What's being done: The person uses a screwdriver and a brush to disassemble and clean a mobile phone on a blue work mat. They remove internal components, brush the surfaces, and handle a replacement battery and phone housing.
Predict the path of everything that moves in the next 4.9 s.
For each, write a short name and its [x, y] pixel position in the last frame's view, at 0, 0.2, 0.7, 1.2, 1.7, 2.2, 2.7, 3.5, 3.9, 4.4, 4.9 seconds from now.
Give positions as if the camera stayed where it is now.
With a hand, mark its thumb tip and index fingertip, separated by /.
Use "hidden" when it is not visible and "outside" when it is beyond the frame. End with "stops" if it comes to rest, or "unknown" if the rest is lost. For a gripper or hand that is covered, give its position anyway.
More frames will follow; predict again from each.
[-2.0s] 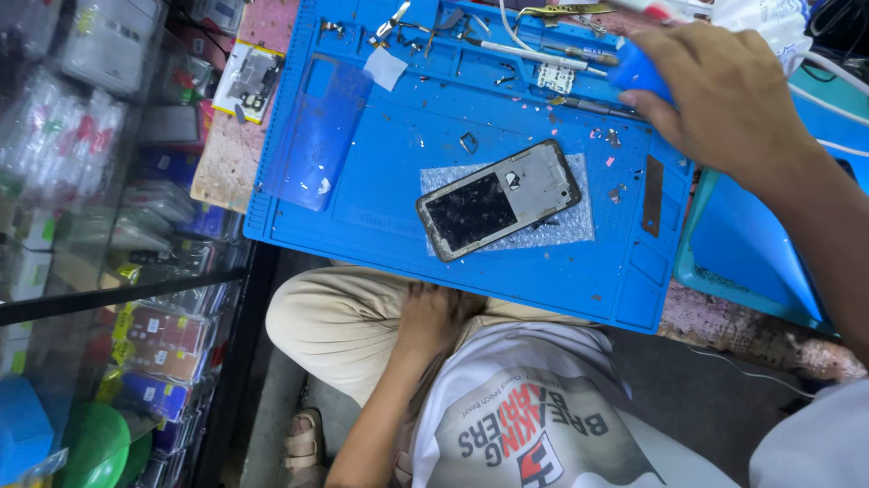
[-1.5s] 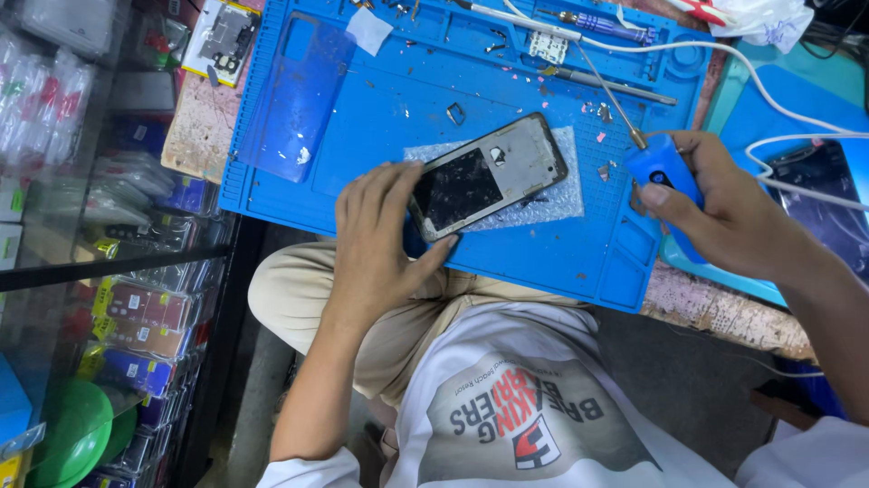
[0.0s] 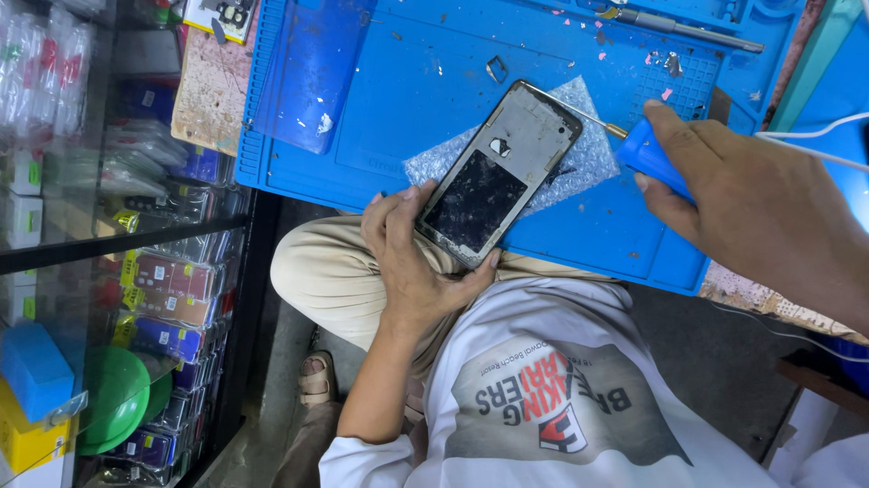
opened grey phone housing: [500, 174] [484, 174] [449, 146] [471, 155] [477, 140] [496, 147] [379, 162] [407, 132] [410, 136] stops
blue rotary tool with metal rod: [668, 165] [680, 171] [691, 192] [689, 210] [659, 235] [665, 199] [684, 153] [651, 242] [641, 231] [636, 226] [632, 223]
left hand: [492, 253]/[417, 191] [465, 247]/[392, 168] [447, 170]/[329, 106] [451, 220]/[357, 141] [487, 221]/[402, 170] [493, 226]/[417, 156] [367, 200]/[387, 141] [328, 163]/[433, 95] [334, 164]/[436, 101] [335, 170]/[437, 103] [336, 172]/[444, 106]
right hand: [649, 191]/[656, 112] [661, 191]/[663, 114] [674, 213]/[678, 142] [667, 228]/[670, 157] [642, 255]/[647, 183] [641, 216]/[650, 144] [664, 162]/[656, 94] [635, 261]/[638, 188] [626, 252]/[630, 181] [622, 247]/[624, 177] [613, 246]/[617, 174]

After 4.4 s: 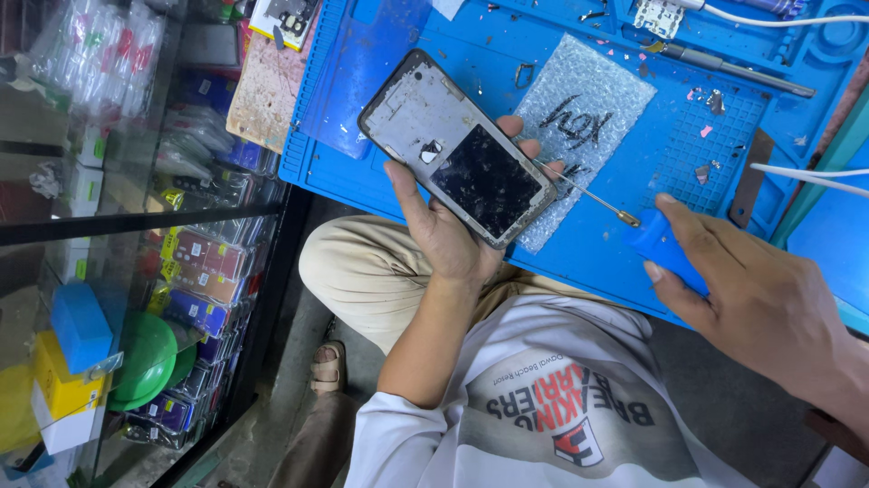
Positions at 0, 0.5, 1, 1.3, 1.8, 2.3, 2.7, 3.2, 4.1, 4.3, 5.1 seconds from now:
opened grey phone housing: [458, 148] [461, 147] [468, 146] [472, 149] [479, 149] [484, 135] [562, 133] [564, 133] [537, 116] stops
blue rotary tool with metal rod: [673, 252] [670, 249] [665, 244] [660, 240] [658, 210] [729, 184] outside outside outside outside outside
white charging cable: [787, 23] [787, 23] [787, 23] [787, 23] [787, 23] [787, 23] [787, 23] [787, 23] [787, 23] [787, 23] outside
left hand: [381, 172]/[486, 116] [382, 174]/[492, 119] [388, 172]/[505, 122] [393, 169]/[514, 128] [406, 166]/[520, 125] [491, 139]/[527, 121] [566, 133]/[558, 113] [571, 166]/[535, 58] [430, 263]/[424, 258] [429, 277]/[426, 272] [417, 288]/[416, 286]
right hand: [657, 271]/[666, 202] [648, 269]/[659, 199] [645, 266]/[656, 193] [642, 260]/[652, 188] [644, 236]/[656, 160] [730, 161]/[709, 123] outside outside outside outside outside

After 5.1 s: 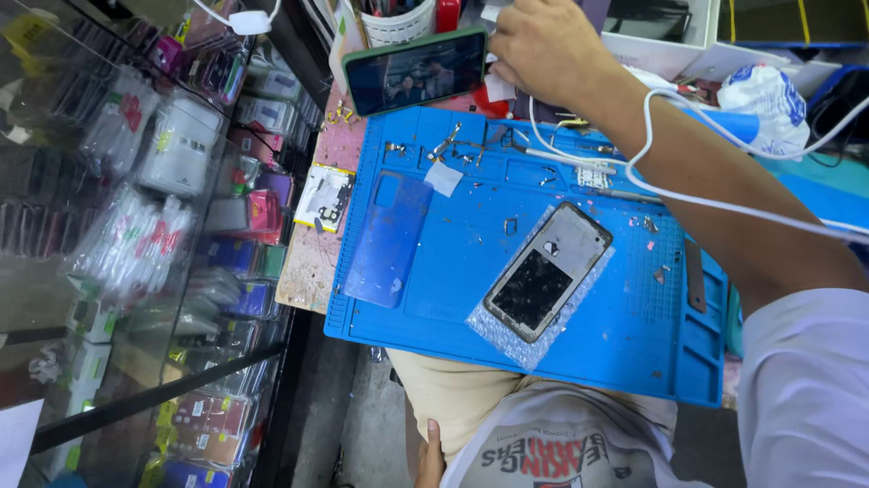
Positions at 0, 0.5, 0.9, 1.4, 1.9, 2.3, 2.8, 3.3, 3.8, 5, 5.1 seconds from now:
white charging cable: [597, 160] [599, 153] [668, 214] [749, 285] [757, 268] [736, 271] [747, 265] [774, 267] [705, 272] [672, 316] [672, 317]
purple smartphone: [629, 27] [629, 27] [629, 27] [629, 27] [629, 27] [629, 27] outside [716, 34] [683, 73] [727, 106] [725, 107]
white glue tube: [652, 80] [652, 80] [652, 80] [652, 80] [743, 67] hidden hidden hidden hidden hidden hidden
left hand: [446, 410]/[443, 407] [453, 411]/[451, 411] [492, 467]/[483, 445] [681, 50]/[703, 12] [721, 51]/[721, 45] unknown

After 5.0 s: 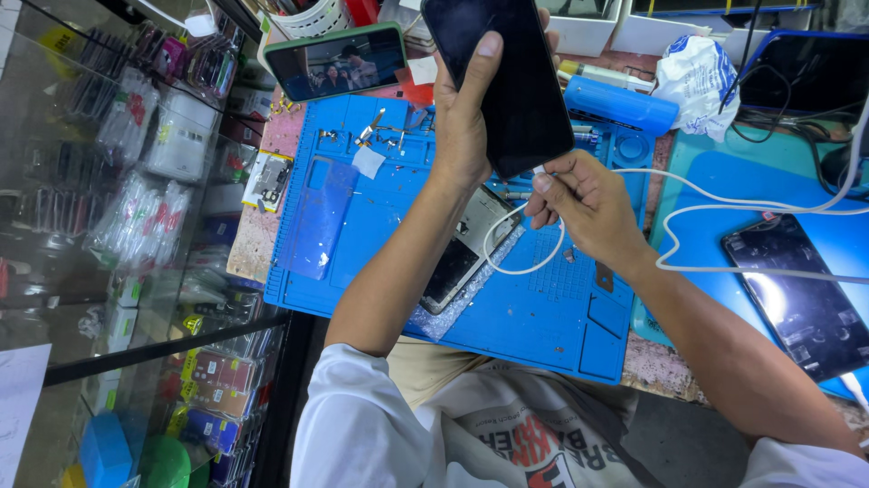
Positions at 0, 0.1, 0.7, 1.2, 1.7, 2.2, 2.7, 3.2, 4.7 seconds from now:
white charging cable: [523, 271] [523, 272] [576, 157] [591, 142] [584, 145] [581, 148] [581, 156] [590, 140] [582, 143]
purple smartphone: [500, 79] [501, 80] [557, 9] outside outside outside outside outside outside
left hand: [490, 42]/[505, 7] [494, 46]/[511, 15] outside outside outside outside [496, 82]/[487, 18] outside outside
right hand: [543, 180]/[541, 176] [543, 182]/[540, 178] [653, 15]/[662, 4] outside outside outside outside outside outside

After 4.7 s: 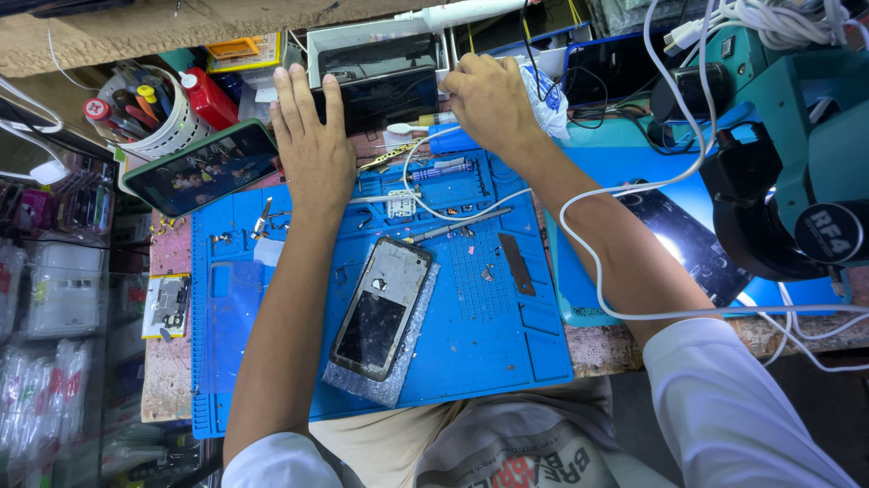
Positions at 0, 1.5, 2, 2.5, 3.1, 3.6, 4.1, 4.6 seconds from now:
opened grey phone housing: [382, 308] [382, 308] [382, 308] [382, 308] [398, 351] [406, 361] stops
white charging cable: [455, 218] [456, 225] [506, 250] stops
purple smartphone: [380, 102] [381, 108] [380, 120] [365, 182] stops
metal craft knife: [458, 225] [458, 225] [458, 225] [458, 225] [468, 256] [484, 294] [449, 310] [454, 294]
left hand: [338, 132]/[327, 76] [337, 135]/[326, 82] [329, 146]/[322, 87] [399, 384]/[331, 331] [420, 420]/[331, 397] [427, 429]/[328, 423] stops
right hand: [454, 96]/[445, 89] [454, 101]/[445, 99] [465, 92]/[446, 70] [427, 194]/[411, 182] [475, 270]/[482, 261] [474, 313]/[474, 300] [445, 332]/[445, 325] [446, 315]/[448, 307]

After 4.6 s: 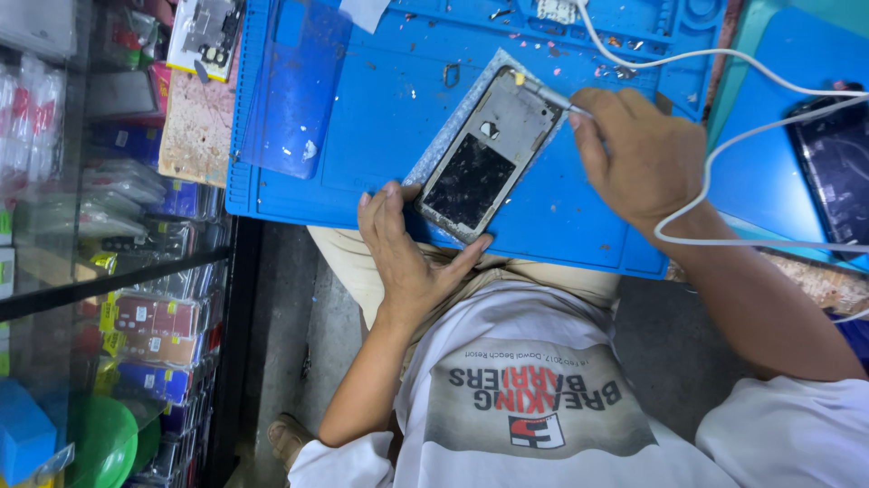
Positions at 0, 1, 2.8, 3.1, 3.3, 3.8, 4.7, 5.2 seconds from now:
opened grey phone housing: [489, 155] [490, 167] [510, 180] [510, 180] [510, 180] [494, 167] [479, 173] [479, 172]
metal craft knife: [563, 104] [629, 71] stops
slim dark-handled brush: hidden hidden hidden hidden hidden [650, 98] [619, 139] [609, 95]
right hand: [573, 119]/[579, 108] [614, 219]/[621, 203] [640, 218]/[638, 209] [715, 226]/[737, 211] [623, 233]/[662, 160] [594, 127]/[590, 122] [570, 75]/[576, 84] [541, 135]/[549, 136]

